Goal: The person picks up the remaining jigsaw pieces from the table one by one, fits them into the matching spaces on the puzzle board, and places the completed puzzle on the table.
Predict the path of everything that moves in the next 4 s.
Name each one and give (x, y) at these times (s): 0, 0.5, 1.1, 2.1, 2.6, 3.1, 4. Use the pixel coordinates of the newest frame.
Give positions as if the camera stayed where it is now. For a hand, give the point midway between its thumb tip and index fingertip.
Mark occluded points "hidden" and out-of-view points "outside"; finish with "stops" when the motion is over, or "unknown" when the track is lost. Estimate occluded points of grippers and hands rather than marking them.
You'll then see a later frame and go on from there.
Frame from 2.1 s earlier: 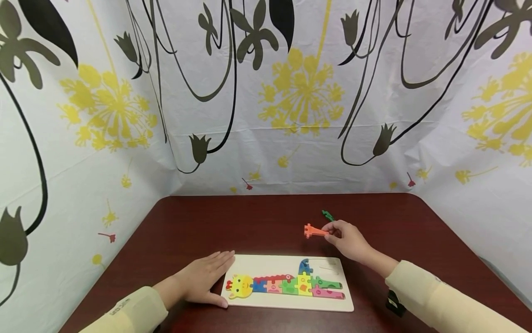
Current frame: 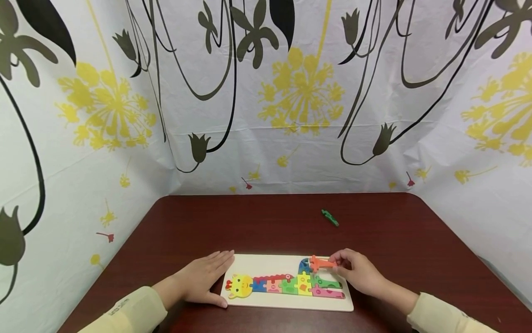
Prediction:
right hand: (336, 266) (335, 270) (335, 272) (336, 273) (336, 273) (335, 273) (337, 251)

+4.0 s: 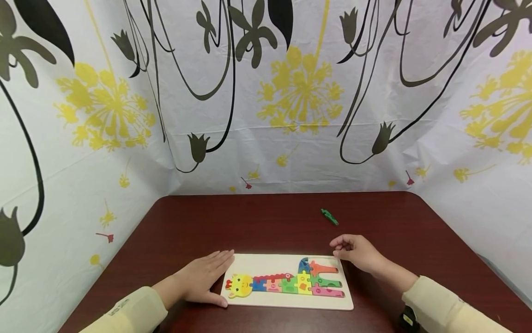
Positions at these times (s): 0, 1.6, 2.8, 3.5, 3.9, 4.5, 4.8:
right hand: (337, 250) (342, 217) (339, 222) (342, 223) stops

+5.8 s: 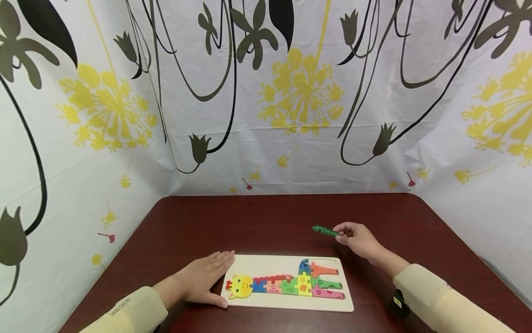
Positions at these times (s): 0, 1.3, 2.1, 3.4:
dark green narrow puzzle piece: (325, 231) (321, 253) (321, 257) hidden
right hand: (340, 235) (336, 255) (335, 258) unknown

